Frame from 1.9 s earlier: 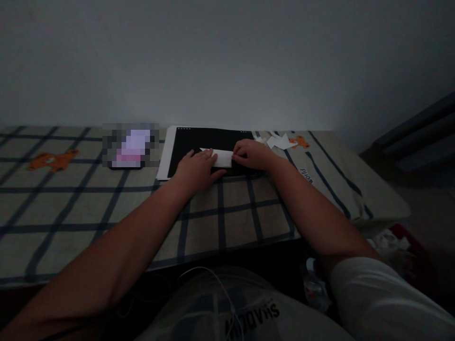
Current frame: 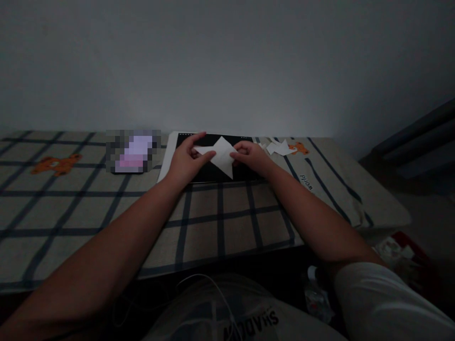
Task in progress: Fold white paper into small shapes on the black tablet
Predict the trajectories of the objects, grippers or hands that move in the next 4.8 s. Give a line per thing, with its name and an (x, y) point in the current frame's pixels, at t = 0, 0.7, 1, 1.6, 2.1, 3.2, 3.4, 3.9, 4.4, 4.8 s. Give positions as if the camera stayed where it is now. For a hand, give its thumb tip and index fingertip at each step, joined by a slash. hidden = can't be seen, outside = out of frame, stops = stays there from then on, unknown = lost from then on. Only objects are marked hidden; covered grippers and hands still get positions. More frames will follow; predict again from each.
white folded paper: (222, 155) (217, 156) (216, 157) (217, 157) (218, 158) (219, 161) (222, 164) stops
left hand: (213, 153)/(204, 134) (213, 155)/(212, 147) (212, 154)/(213, 149) (212, 162)/(214, 150) (210, 162)/(214, 151) (213, 162)/(217, 154) (214, 163)/(219, 156) (218, 164)/(220, 160) (219, 164)/(219, 161) (215, 162)/(216, 162)
right hand: (229, 156)/(232, 154) (227, 163)/(219, 148) (229, 165)/(219, 154) (230, 160)/(227, 163) (229, 163)/(230, 166) (226, 159)/(224, 163) (228, 158)/(225, 161) (228, 154)/(229, 159) (228, 154)/(229, 158) (225, 155)/(228, 157)

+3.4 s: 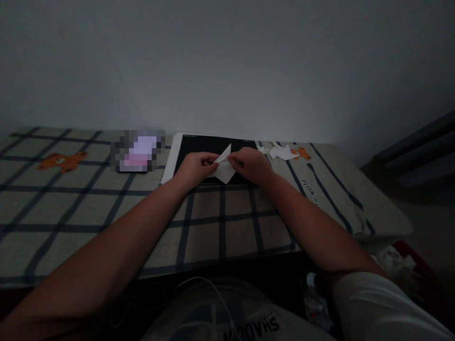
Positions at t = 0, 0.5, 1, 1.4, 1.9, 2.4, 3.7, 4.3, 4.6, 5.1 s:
white folded paper: (225, 166) (226, 167) (226, 168) (224, 169) (224, 172) (223, 177) (220, 167) (221, 158) (221, 157) (228, 161)
left hand: (218, 165)/(222, 158) (221, 166)/(223, 162) (222, 166)/(222, 163) (219, 164)/(219, 164) (218, 167)/(218, 166) (221, 167)/(220, 170) (222, 161)/(220, 162) (215, 158)/(211, 153) (215, 158)/(205, 153) (221, 173)/(226, 166)
right hand: (231, 160)/(228, 163) (232, 157)/(233, 161) (231, 157)/(232, 161) (228, 157)/(231, 160) (225, 162)/(227, 163) (222, 168)/(225, 165) (226, 158)/(223, 164) (231, 147)/(232, 155) (229, 156)/(234, 158) (236, 156)/(235, 160)

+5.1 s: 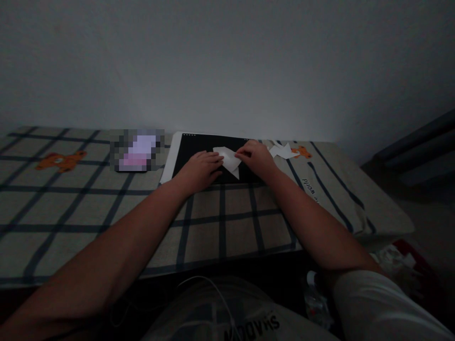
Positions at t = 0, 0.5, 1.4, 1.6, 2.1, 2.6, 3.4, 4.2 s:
left hand: (221, 172)/(226, 165) (228, 179)/(229, 167) (233, 189)/(231, 166) stops
right hand: (236, 155)/(235, 159) (240, 152)/(237, 156) (238, 157)/(238, 159) (238, 159)/(239, 163) (240, 163)/(240, 166) (239, 166)/(240, 166) (239, 166)/(240, 167) (231, 167)/(229, 160)

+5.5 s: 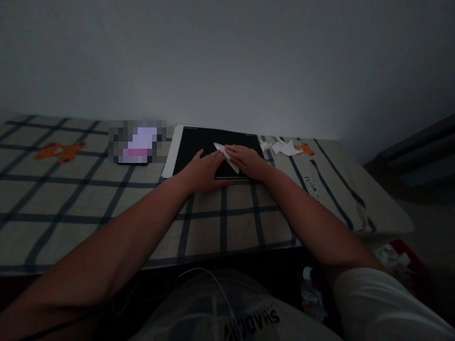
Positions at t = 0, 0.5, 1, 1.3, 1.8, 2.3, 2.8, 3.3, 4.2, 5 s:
left hand: (232, 182)/(230, 155) (226, 170)/(226, 154) (225, 170)/(223, 156) (225, 164)/(224, 156) (222, 170)/(224, 155) (221, 165)/(222, 152) (222, 165)/(222, 151) (220, 165)/(223, 153) (223, 165)/(222, 152) (220, 166)/(223, 151)
right hand: (230, 159)/(221, 149) (229, 160)/(221, 153) (230, 161)/(222, 159) (228, 163)/(222, 164) (226, 167)/(224, 165) (226, 166)/(224, 163) (225, 166)/(224, 163) (226, 166)/(223, 162) (228, 159)/(224, 159) (221, 169)/(218, 161)

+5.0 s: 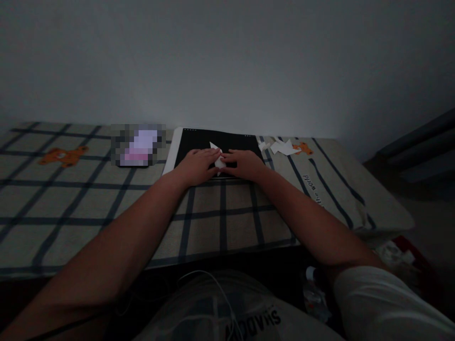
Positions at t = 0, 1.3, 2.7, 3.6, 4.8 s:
white folded paper: (218, 159) (218, 158) (219, 151) (224, 146) (221, 149)
left hand: (219, 167)/(222, 152) (217, 173)/(219, 177) (218, 166)/(224, 155) (216, 152)/(217, 136) (217, 150)/(217, 144)
right hand: (220, 170)/(217, 162) (222, 169)/(217, 163) (226, 156)/(222, 152) (228, 150)/(227, 156) (228, 151)/(224, 145)

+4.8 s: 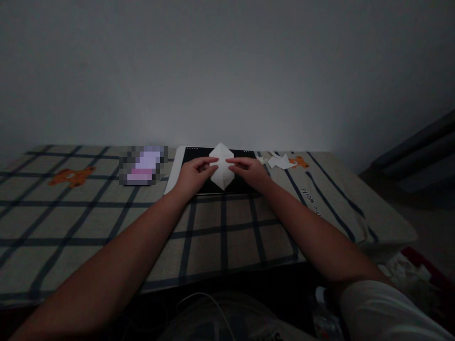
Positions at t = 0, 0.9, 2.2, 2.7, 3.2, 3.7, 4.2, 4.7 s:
white folded paper: (222, 166) (221, 174) (224, 176) stops
left hand: (218, 167)/(218, 161) (222, 177)/(219, 157) (217, 179)/(220, 176) (216, 180)/(222, 177) (214, 181)/(226, 176) stops
right hand: (229, 168)/(224, 161) (230, 165)/(231, 166) (235, 174)/(227, 174) (233, 175)/(232, 179) (235, 173)/(238, 176) (230, 179)/(231, 180) (231, 176)/(237, 180) (234, 178)/(232, 177)

